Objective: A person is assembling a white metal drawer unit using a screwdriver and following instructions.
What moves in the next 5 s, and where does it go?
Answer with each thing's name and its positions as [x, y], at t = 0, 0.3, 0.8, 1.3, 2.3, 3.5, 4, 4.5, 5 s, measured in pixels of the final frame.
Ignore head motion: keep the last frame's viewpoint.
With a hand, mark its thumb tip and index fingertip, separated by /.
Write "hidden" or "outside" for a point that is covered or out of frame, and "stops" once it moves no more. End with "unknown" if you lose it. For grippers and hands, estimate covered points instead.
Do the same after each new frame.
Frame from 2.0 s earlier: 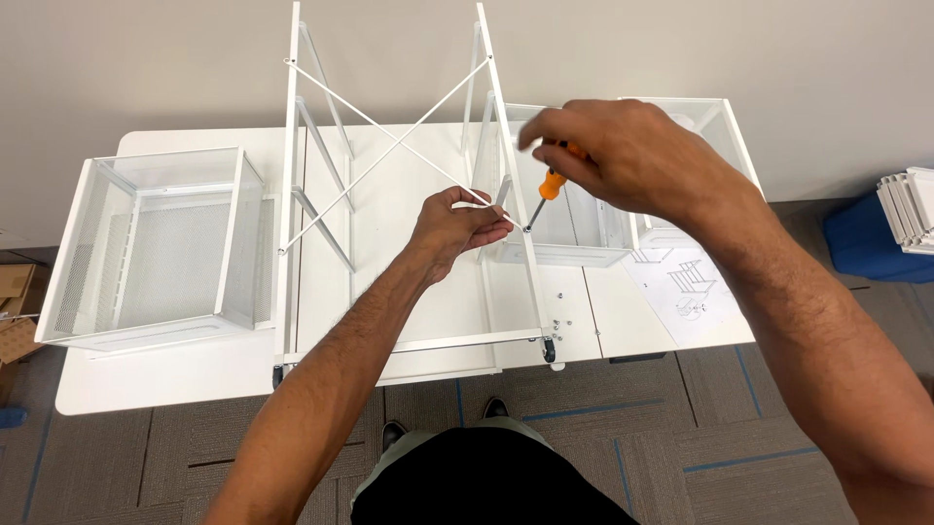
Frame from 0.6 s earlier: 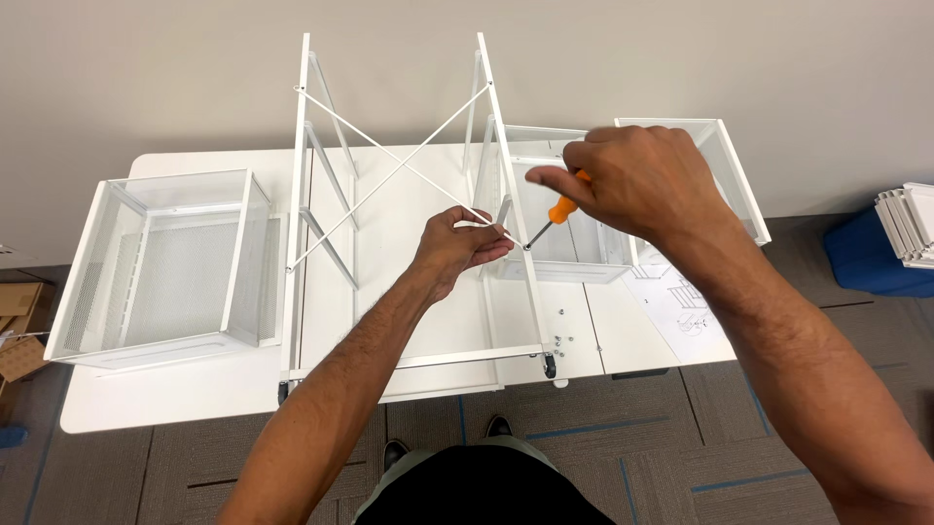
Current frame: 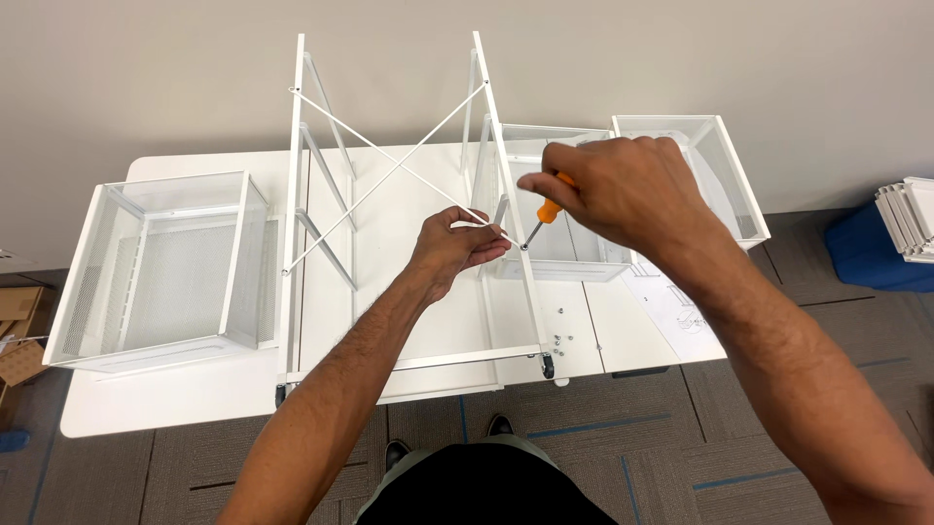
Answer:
small silver screw: hidden hidden hidden hidden hidden hidden hidden [478, 297] [521, 245]
right hand: [531, 179]/[560, 185] [563, 192]/[539, 174] [556, 197]/[518, 183] [573, 185]/[533, 172] [552, 183]/[513, 171] [567, 186]/[521, 169] [554, 183]/[527, 158] [537, 193]/[545, 154] [562, 209]/[553, 173]

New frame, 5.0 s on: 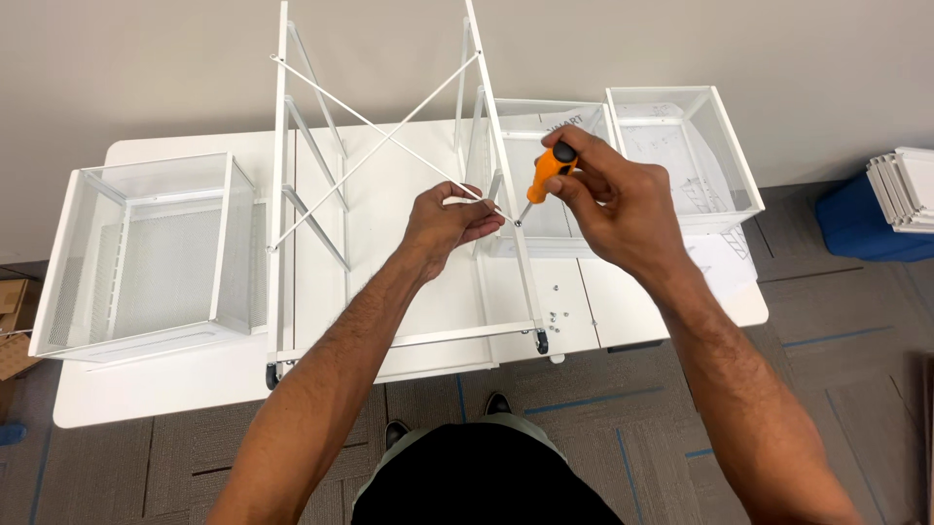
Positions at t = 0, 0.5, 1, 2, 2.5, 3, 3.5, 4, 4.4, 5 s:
orange-handled screwdriver: [541, 178] [542, 188] [636, 302] [675, 332] [647, 350] [541, 459] [504, 500] [491, 414] [492, 372] [527, 347]
small silver screw: [515, 222] hidden hidden [606, 319] [570, 335] [465, 433] [420, 479] [405, 439] [424, 382] [450, 338]
left hand: [493, 204]/[482, 197] [492, 201]/[484, 193] [592, 368]/[573, 404] [600, 308]/[600, 309] [562, 334]/[561, 332] [456, 437]/[461, 428] [416, 485]/[423, 470] [392, 449]/[403, 420] [432, 397]/[427, 372] [247, 355]/[270, 356]
right hand: [556, 181]/[547, 144] [546, 208]/[542, 167] [667, 298]/[668, 291] [702, 330]/[690, 330] [672, 350]/[665, 342] [568, 469]/[568, 447] [527, 509]/[531, 483] [527, 428]/[518, 403] [528, 386]/[513, 371] [564, 352]/[554, 334]

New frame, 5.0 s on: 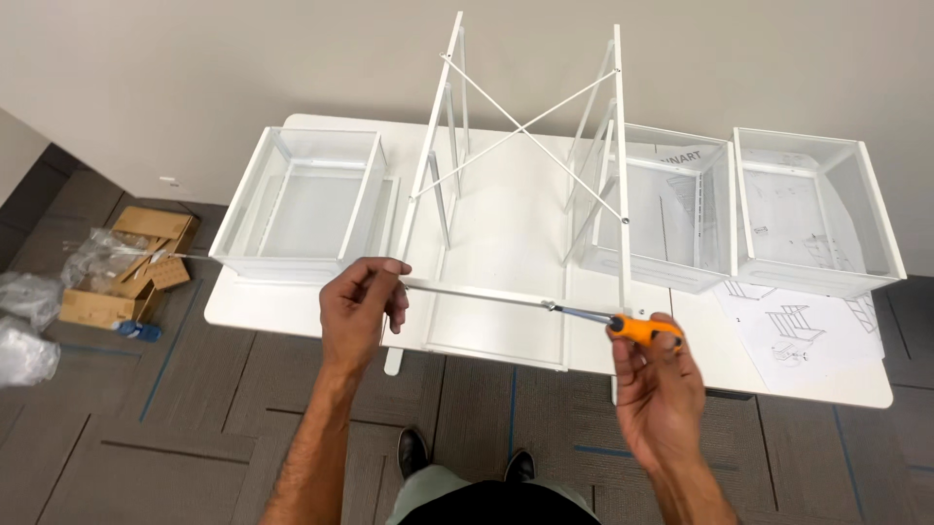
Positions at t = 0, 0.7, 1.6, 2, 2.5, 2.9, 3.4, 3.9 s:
orange-handled screwdriver: [622, 325] [606, 233] [536, 212] [488, 180] [459, 170] [453, 170] [424, 183] [377, 200]
white metal drawer frame: [518, 193] [519, 199] [534, 208] stops
small silver screw: [549, 305] [544, 199] [461, 223] [423, 219] [409, 214] [405, 214] [397, 212] hidden
left hand: [393, 265]/[407, 273] [411, 252]/[425, 223] [430, 258]/[447, 244] [436, 263]/[447, 245] [437, 263]/[453, 253] stops
right hand: [659, 335]/[650, 320] [636, 245]/[641, 234] [576, 198]/[574, 190] [502, 164]/[515, 144] [464, 166]/[474, 137] [456, 171]/[463, 141] [418, 194]/[421, 161] [372, 210]/[384, 192]

